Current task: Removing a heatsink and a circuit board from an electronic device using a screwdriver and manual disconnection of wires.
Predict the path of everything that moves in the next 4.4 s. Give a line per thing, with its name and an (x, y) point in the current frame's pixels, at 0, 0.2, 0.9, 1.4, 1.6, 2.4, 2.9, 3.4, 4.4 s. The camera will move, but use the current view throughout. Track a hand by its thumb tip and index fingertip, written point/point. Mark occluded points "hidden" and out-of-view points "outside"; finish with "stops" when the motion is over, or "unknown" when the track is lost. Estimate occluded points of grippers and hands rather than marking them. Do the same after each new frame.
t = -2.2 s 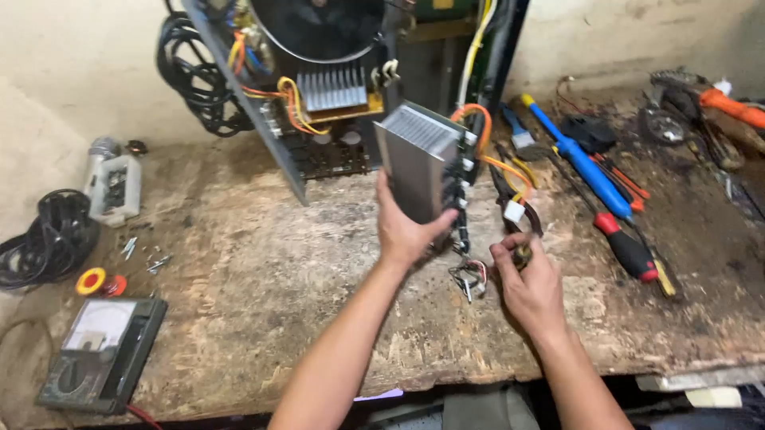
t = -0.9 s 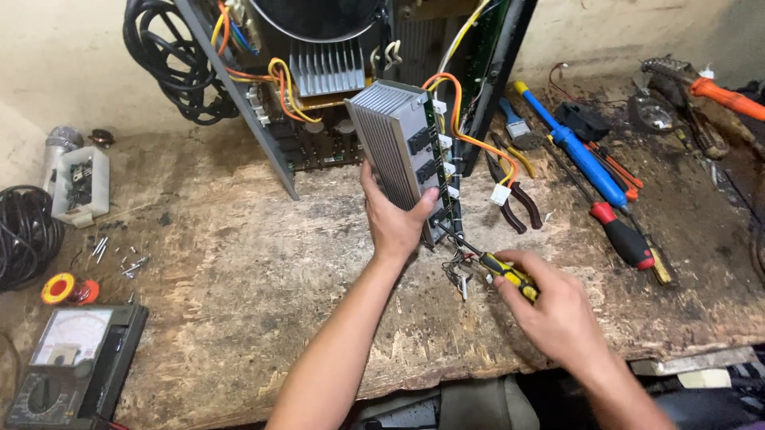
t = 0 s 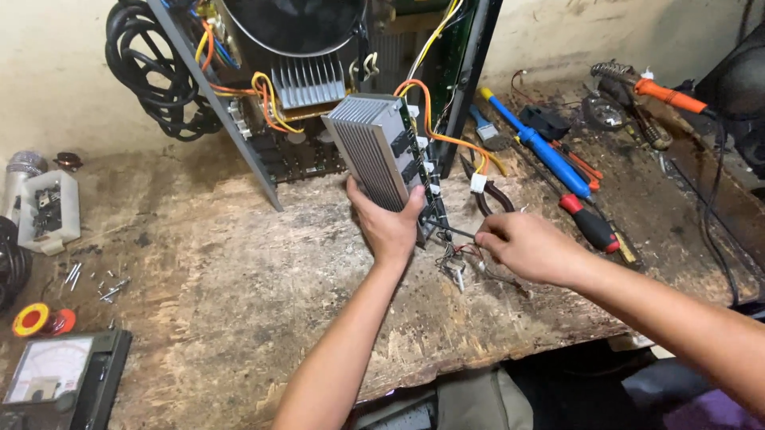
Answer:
yellow and black screwdriver: (476, 236) (466, 230) (459, 232) (532, 227) (530, 235) (525, 228) (523, 238) stops
right hand: (478, 239)/(484, 251) (483, 250)/(486, 239) (466, 244)/(475, 244) (463, 225)/(466, 226) (456, 228)/(462, 230) (448, 226)/(449, 223) (445, 228)/(446, 225) (442, 227)/(441, 224) (436, 228)/(433, 221)

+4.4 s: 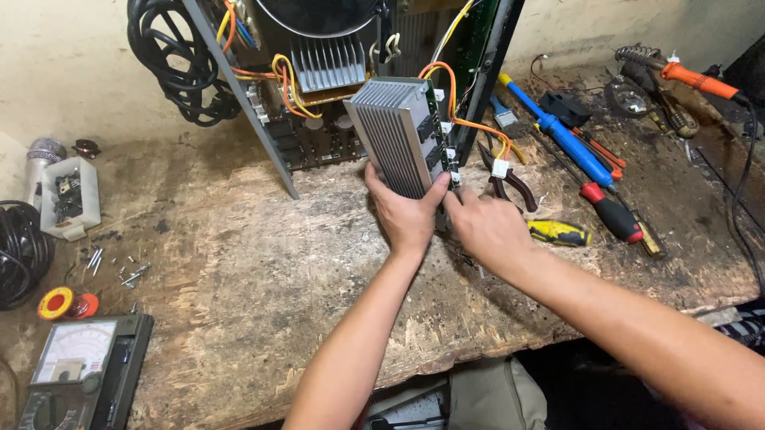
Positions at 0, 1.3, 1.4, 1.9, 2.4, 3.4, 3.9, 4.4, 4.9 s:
yellow and black screwdriver: (544, 231) (549, 209) (548, 214) (481, 223) (566, 241) (552, 241) (548, 237) (543, 232) hidden
right hand: (456, 216)/(453, 209) (550, 184)/(542, 180) (542, 200)/(531, 196) (489, 233)/(488, 230) (487, 222)/(486, 222) (479, 229)/(479, 229) (471, 221)/(471, 217) (467, 223)/(467, 221) (459, 224)/(466, 219)

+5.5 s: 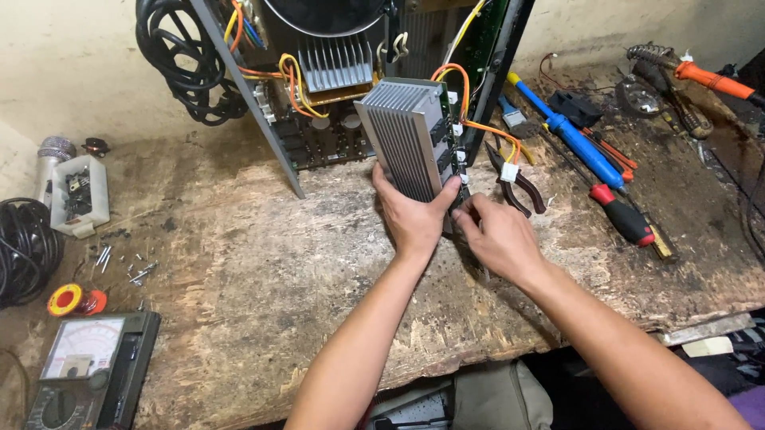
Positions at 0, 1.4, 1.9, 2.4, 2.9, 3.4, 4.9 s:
finned aluminium heatsink with circuit board: (411, 145) (454, 166) (459, 164) (459, 164) (459, 164) (451, 169) (484, 145)
yellow and black screwdriver: hidden (549, 223) (546, 251) (542, 251) (554, 247) (589, 238) (546, 195)
small metal screw: hidden (522, 212) (521, 238) hidden hidden hidden hidden
left hand: (464, 178)/(377, 161) (492, 210)/(400, 170) (520, 242)/(519, 231) (244, 251)/(233, 246) (378, 223)/(301, 202) (469, 176)/(396, 145) (500, 176)/(446, 135)
right hand: (459, 220)/(463, 220) (519, 210)/(523, 205) (519, 241)/(523, 235) (549, 230)/(536, 234) (541, 244)/(536, 246) (581, 232)/(559, 241) (531, 172)/(513, 181)

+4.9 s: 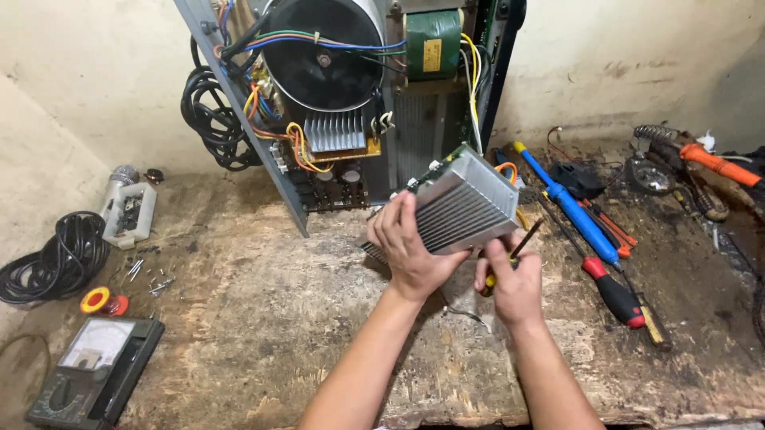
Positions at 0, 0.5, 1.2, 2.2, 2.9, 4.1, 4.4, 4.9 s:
yellow and black screwdriver: (507, 260) (495, 249) (540, 264) (508, 208) (488, 209) hidden hidden hidden
left hand: (471, 238)/(411, 198) (475, 241)/(455, 212) (467, 237)/(431, 184) (474, 238)/(443, 186) stops
right hand: (492, 237)/(479, 244) (518, 203)/(482, 207) (531, 252)/(549, 231) (519, 229)/(536, 191) (492, 226)/(496, 196) (431, 221)/(479, 212) (431, 242)/(474, 217) (457, 241)/(445, 204)

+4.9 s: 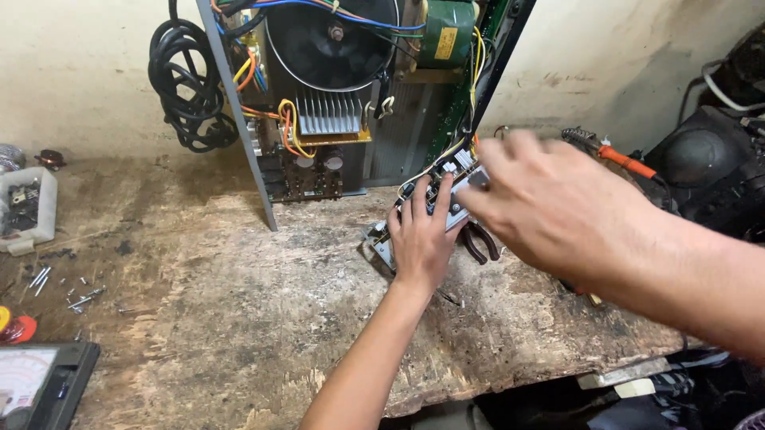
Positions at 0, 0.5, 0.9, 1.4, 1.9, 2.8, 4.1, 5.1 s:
finned aluminium heatsink with circuit board: (447, 209) (446, 209) (443, 207) (446, 211) (449, 207) (455, 210) (463, 209) (461, 207)
left hand: (469, 220)/(447, 173) (465, 223)/(449, 175) (468, 219)/(448, 173) (471, 221)/(438, 171) (468, 216)/(443, 170) (493, 196)/(482, 187) (491, 201)/(497, 188) (490, 194)/(490, 194)
right hand: (495, 221)/(476, 187) (495, 221)/(498, 206) (496, 209)/(481, 193) (485, 178)/(514, 173) (503, 215)/(502, 185) (497, 214)/(485, 180) (511, 223)/(496, 214) (482, 235)/(486, 203)

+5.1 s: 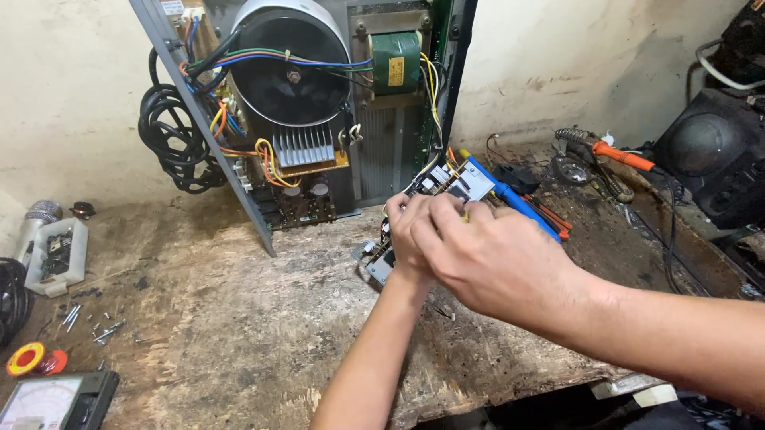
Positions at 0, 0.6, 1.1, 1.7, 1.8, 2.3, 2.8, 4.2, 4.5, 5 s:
finned aluminium heatsink with circuit board: (428, 221) (428, 219) (432, 219) (445, 203) (444, 201) (439, 200) stops
yellow and black screwdriver: (465, 217) (457, 214) (597, 171) (489, 215) (486, 215) (487, 222) stops
left hand: (452, 206)/(456, 206) (453, 206)/(459, 200) (473, 197)/(457, 195) (470, 198)/(471, 193) (470, 196)/(469, 193) (468, 195)/(467, 191) (467, 196)/(466, 193) (468, 194)/(466, 189) (471, 192)/(459, 194) (466, 197)/(466, 193)
right hand: (433, 247)/(433, 217) (440, 250)/(424, 214) (625, 170)/(628, 161) (490, 221)/(490, 212) (489, 224)/(486, 215) (482, 224)/(482, 218) stops

